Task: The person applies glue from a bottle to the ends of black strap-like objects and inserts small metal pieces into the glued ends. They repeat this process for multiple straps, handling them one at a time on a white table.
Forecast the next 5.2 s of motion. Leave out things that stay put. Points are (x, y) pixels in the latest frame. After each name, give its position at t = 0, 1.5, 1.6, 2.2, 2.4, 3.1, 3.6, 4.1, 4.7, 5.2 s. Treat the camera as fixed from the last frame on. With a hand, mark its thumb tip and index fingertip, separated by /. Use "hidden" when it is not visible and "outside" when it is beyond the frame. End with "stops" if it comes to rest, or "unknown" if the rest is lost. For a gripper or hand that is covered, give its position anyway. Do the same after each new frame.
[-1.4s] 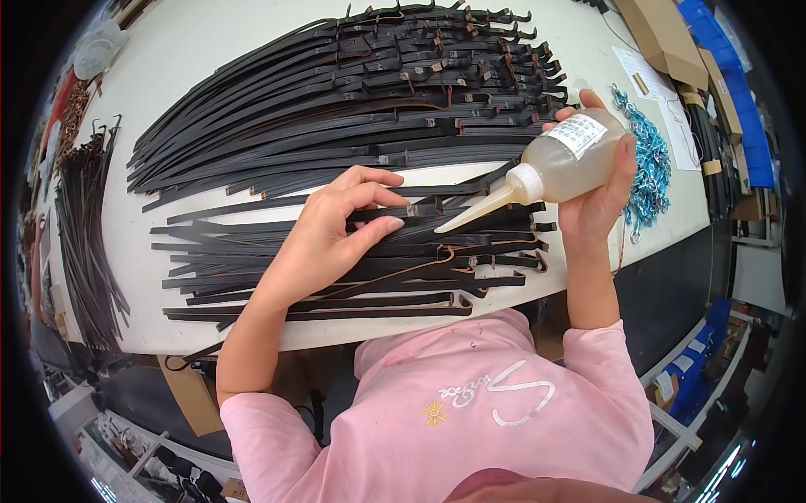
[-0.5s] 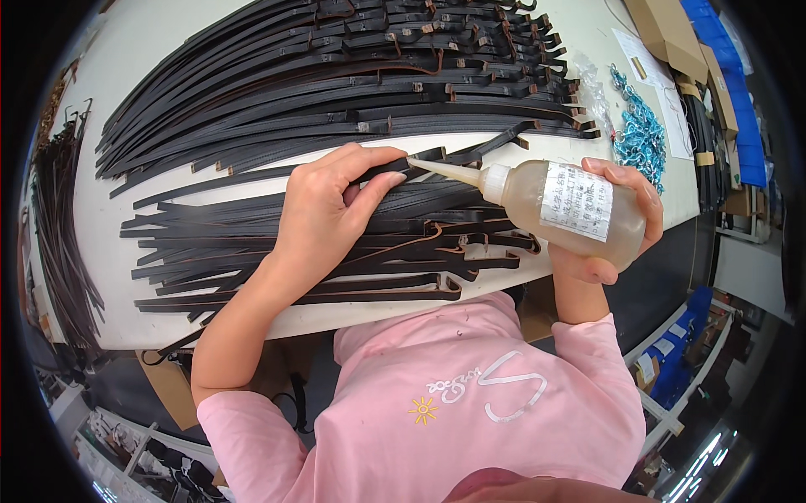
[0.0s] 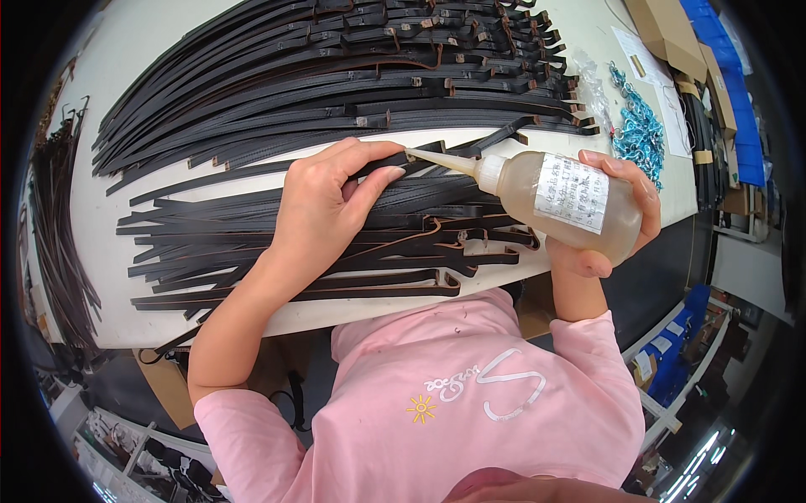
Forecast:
translucent glue bottle with nozzle: (558, 197) (563, 187) (562, 186) (576, 163) (564, 175) (561, 171) (566, 169) (601, 120) (565, 122) (635, 131)
black leather strap: (365, 170) (365, 169) (365, 169) (362, 169) (360, 170) (363, 170) (362, 167) (241, 130) (246, 81) hidden
black leather strap: (275, 167) (275, 167) (275, 167) (275, 167) (275, 167) (275, 167) (275, 167) (275, 167) (275, 167) (254, 169)
left hand: (390, 174)/(396, 150) (391, 172)/(394, 151) (390, 172)/(393, 151) (390, 171)/(393, 149) (390, 171)/(393, 150) (389, 172)/(393, 150) (388, 169)/(389, 144) (270, 123)/(270, 101) (269, 82)/(272, 66) (351, 160)/(361, 139)
right hand: (593, 304)/(641, 178) (611, 277)/(634, 151) (611, 276)/(633, 150) (650, 185)/(626, 114) (627, 228)/(629, 132) (627, 219)/(626, 124) (647, 178)/(611, 106) (646, 88)/(588, 58) (623, 92)/(572, 71) (681, 128)/(638, 87)

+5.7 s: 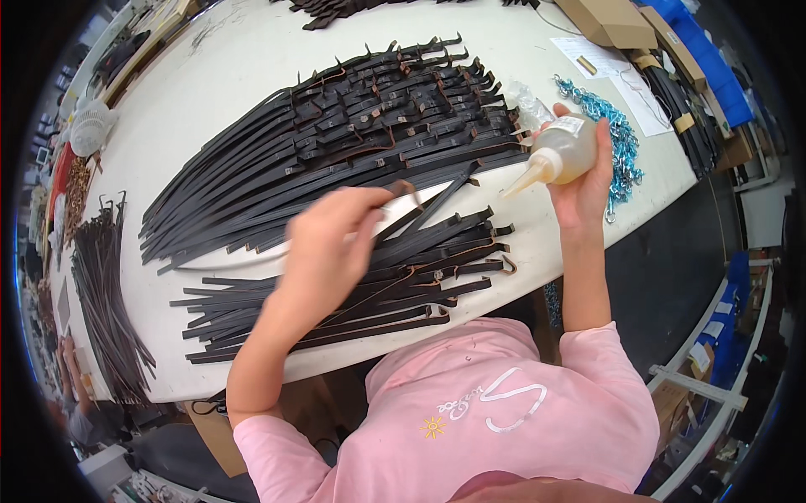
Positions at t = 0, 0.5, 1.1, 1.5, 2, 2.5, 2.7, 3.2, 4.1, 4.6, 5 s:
translucent glue bottle with nozzle: (562, 152) (473, 161) (429, 173) (496, 157) (519, 162) (510, 171) (508, 171) (503, 171) (525, 159) (502, 168) (501, 170)
black leather strap: (280, 255) (257, 263) (272, 264) (277, 266) (290, 256) (295, 253) (298, 253) stops
left hand: (374, 216)/(381, 190) (354, 230)/(360, 214) (371, 235)/(378, 233) (378, 239)/(379, 230) (391, 244)/(391, 231) stops
right hand: (608, 122)/(559, 109) (490, 127)/(427, 149) (449, 136)/(382, 168) (544, 101)/(477, 103) (567, 131)/(536, 101) (550, 138)/(529, 116) (546, 141)/(526, 117) (544, 139)/(523, 116) (562, 121)/(525, 111) (538, 133)/(517, 115) (533, 134)/(509, 118)

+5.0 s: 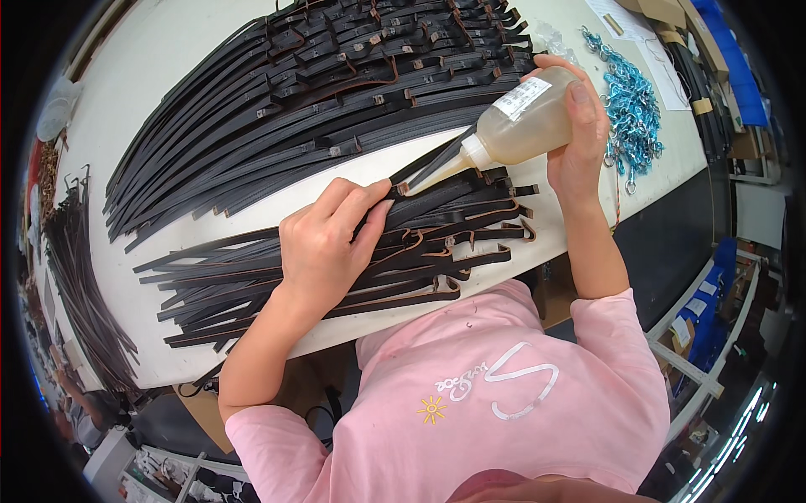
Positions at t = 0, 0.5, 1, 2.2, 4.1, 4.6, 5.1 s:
translucent glue bottle with nozzle: (525, 119) (553, 92) (546, 120) (553, 156) (608, 168) stops
black leather strap: (273, 233) (240, 237) (261, 230) (277, 234) (250, 256) (274, 252) (277, 249)
left hand: (379, 203)/(383, 185) (334, 225)/(346, 197) (368, 214)/(372, 191) (381, 200)/(377, 182) (358, 174)/(361, 208) (378, 191)/(371, 213) (378, 188)/(368, 212)
right hand: (573, 83)/(538, 60) (591, 46)/(524, 39) (621, 96)/(563, 51) (634, 189)/(605, 86) (494, 187)/(485, 162) (398, 177)/(398, 178) (399, 172)/(396, 172)

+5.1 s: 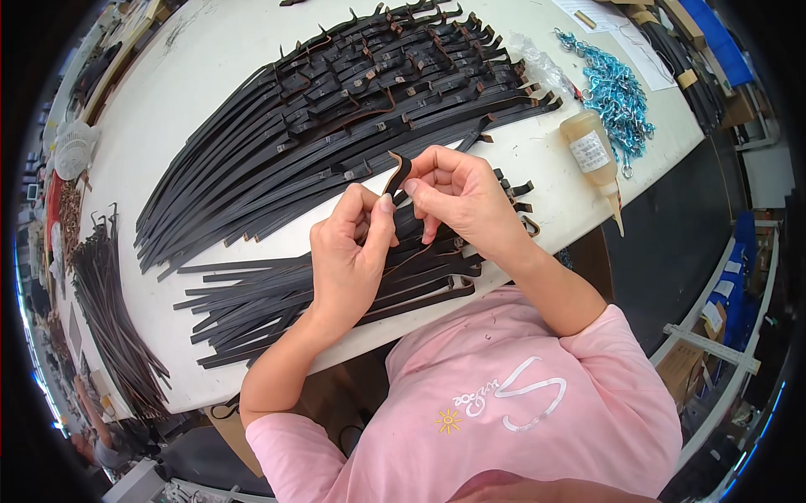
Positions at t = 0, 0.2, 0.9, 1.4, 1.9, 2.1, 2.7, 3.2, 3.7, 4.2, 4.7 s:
black leather strap: (304, 262) (305, 262) (306, 259) (307, 259) (307, 260) (304, 261) (296, 261) (297, 266) (297, 260) (297, 260) (278, 255)
left hand: (388, 202)/(382, 224) (390, 203)/(384, 225) (390, 202)/(384, 225) (390, 201)/(383, 225) (391, 200)/(384, 224) (389, 196)/(385, 223) (377, 188)/(383, 217) (393, 198)/(398, 210) (403, 219)/(395, 210) (401, 224)/(396, 213) (391, 204)/(394, 194)
right hand: (404, 185)/(402, 186) (401, 188)/(399, 188) (402, 187)/(400, 190) (403, 188)/(400, 190) (402, 188)/(400, 190) (403, 188)/(399, 191) (400, 189)/(392, 191) (405, 187)/(395, 186) (423, 193)/(403, 183) (423, 211)/(409, 191) (421, 205)/(411, 183)

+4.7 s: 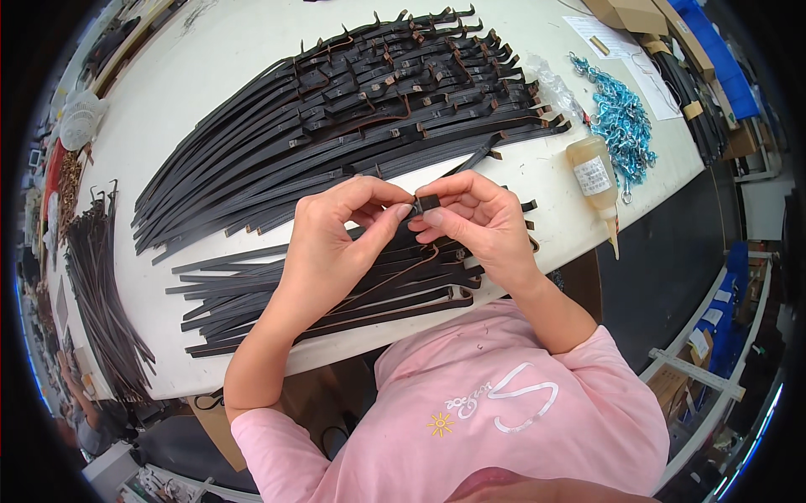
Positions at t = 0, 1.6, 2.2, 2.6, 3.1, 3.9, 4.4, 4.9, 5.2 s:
black leather strap: (285, 249) (304, 246) (296, 247) (302, 245) (305, 250) (304, 250) (297, 244) (304, 242) (294, 249)
left hand: (401, 209)/(406, 200) (406, 202)/(413, 191) (398, 197)/(401, 186) (410, 201)/(416, 191) (411, 201)/(415, 189) (409, 201)/(412, 195) (415, 208)/(410, 202) (419, 198)/(417, 199) (415, 200)/(415, 204)
right hand: (430, 213)/(422, 191) (435, 196)/(427, 184) (438, 199)/(431, 187) (437, 199)/(432, 186) (437, 201)/(430, 189) (439, 200)/(432, 186) (442, 197)/(433, 182) (439, 201)/(432, 184) (438, 202)/(432, 186)

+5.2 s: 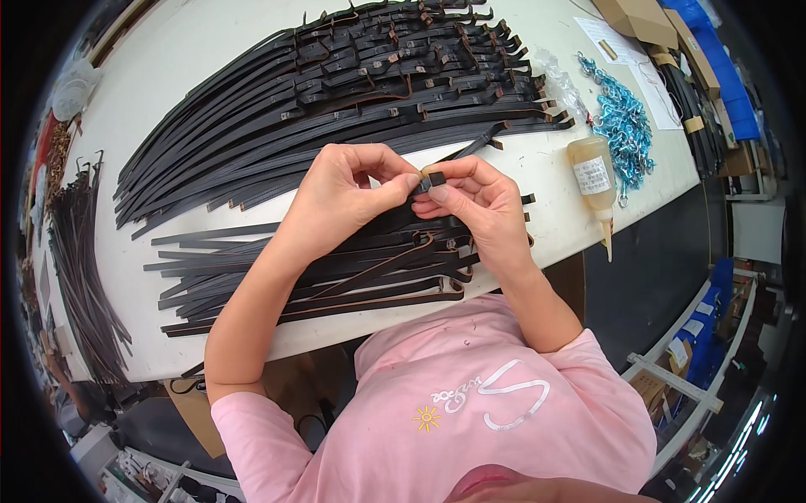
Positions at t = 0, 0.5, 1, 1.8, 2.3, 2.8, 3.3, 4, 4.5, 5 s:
black leather strap: (277, 228) (276, 228) (273, 229) (286, 220) (294, 216) (290, 228) (308, 217) (271, 229) (279, 221) (265, 220)
left hand: (410, 183)/(410, 187) (412, 188)/(411, 191) (412, 189)/(408, 195) (405, 183)/(411, 171) (407, 184)/(421, 173) (406, 188)/(411, 177) (450, 307)/(431, 298) (395, 211)/(404, 183) (389, 210)/(398, 184) (377, 205)/(379, 184)

